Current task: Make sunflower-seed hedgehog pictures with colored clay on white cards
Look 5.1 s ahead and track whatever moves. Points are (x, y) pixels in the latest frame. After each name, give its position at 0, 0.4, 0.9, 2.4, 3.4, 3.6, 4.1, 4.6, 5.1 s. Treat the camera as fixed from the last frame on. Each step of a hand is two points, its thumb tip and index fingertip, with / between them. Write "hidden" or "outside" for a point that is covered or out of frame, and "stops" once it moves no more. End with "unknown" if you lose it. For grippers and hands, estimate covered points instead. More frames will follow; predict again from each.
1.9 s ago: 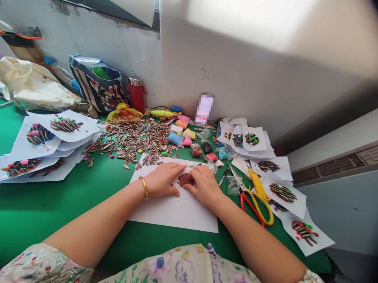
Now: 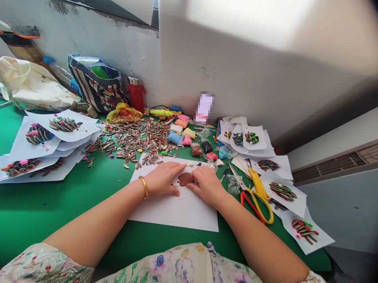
right hand: (188, 185)/(193, 181) (189, 182)/(195, 178) (192, 179)/(198, 176) (192, 189)/(188, 180) (186, 191)/(182, 181) (187, 190)/(181, 181) (185, 189)/(181, 180) (183, 188)/(181, 181) (188, 184)/(185, 177)

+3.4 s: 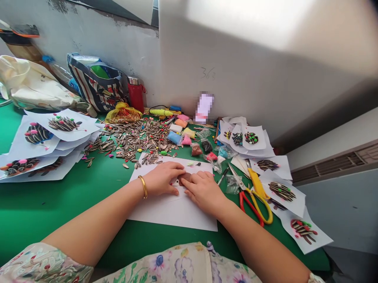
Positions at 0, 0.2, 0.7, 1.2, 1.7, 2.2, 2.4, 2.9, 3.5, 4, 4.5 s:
right hand: (186, 191)/(181, 181) (186, 190)/(181, 180) (184, 189)/(180, 180) (182, 187)/(180, 181) (188, 184)/(185, 177) (189, 188)/(182, 182) (189, 191)/(183, 186) (186, 192)/(181, 186) (191, 187)/(183, 180) (190, 185)/(184, 178) (195, 183)/(187, 176)

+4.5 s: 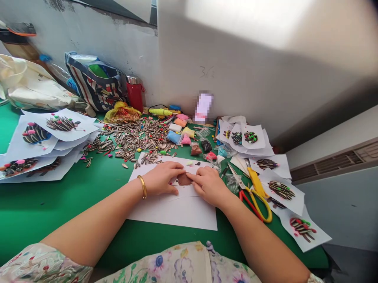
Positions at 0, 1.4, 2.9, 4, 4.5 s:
left hand: (177, 194)/(186, 175) (177, 194)/(185, 175) (184, 195)/(192, 178) (176, 161)/(171, 168) (162, 133)/(161, 134)
right hand: (194, 183)/(187, 175) (187, 184)/(193, 174) (196, 177)/(193, 172) (197, 177)/(198, 180) (196, 176)/(197, 179)

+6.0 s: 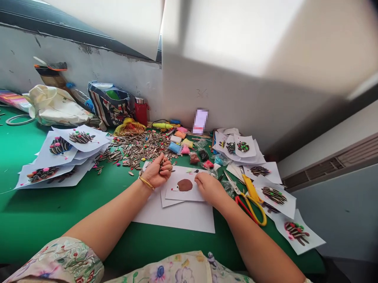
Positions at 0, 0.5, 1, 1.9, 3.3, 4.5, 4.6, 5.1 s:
handful of sunflower seeds: (162, 164) (156, 157) (157, 161) (153, 164) stops
single striped sunflower seed: hidden hidden hidden (185, 177) (184, 177) hidden hidden (196, 173)
left hand: (164, 153)/(163, 160) (160, 150)/(157, 158) (159, 156)/(163, 156) (185, 178)/(185, 179) (185, 182)/(183, 181) (185, 179)/(187, 179) (185, 180)/(186, 180) (179, 172)/(181, 173)
right hand: (197, 179)/(196, 183) (203, 171)/(199, 173) (205, 169)/(202, 168) (187, 175)/(185, 182) (185, 177)/(185, 181) (186, 178)/(188, 182) (186, 179)/(187, 182) (197, 175)/(194, 178)

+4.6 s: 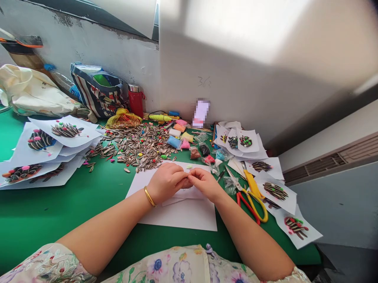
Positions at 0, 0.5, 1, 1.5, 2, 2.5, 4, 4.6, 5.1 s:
left hand: (187, 178)/(187, 177) (180, 169)/(182, 169) (179, 176)/(179, 179) (180, 178)/(180, 182) stops
right hand: (187, 177)/(188, 180) (198, 171)/(195, 175) (197, 175)/(191, 173) (198, 177)/(191, 173) (202, 181)/(193, 172) (202, 181)/(194, 171) (202, 182)/(194, 172) (201, 182)/(193, 173) (203, 182)/(194, 171)

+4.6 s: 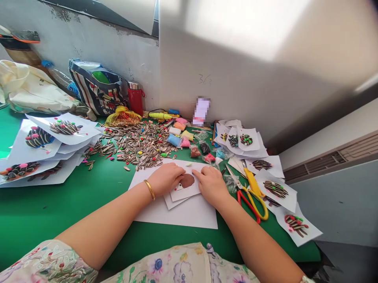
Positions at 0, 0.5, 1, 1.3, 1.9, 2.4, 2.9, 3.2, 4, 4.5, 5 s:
plain white card: (174, 204) (174, 204) (174, 204) (175, 204) (183, 207) stops
right hand: (201, 180)/(193, 171) (203, 180)/(194, 169) (202, 180)/(193, 171) (198, 176)/(195, 175) (199, 180)/(197, 181) (197, 181)/(195, 181) stops

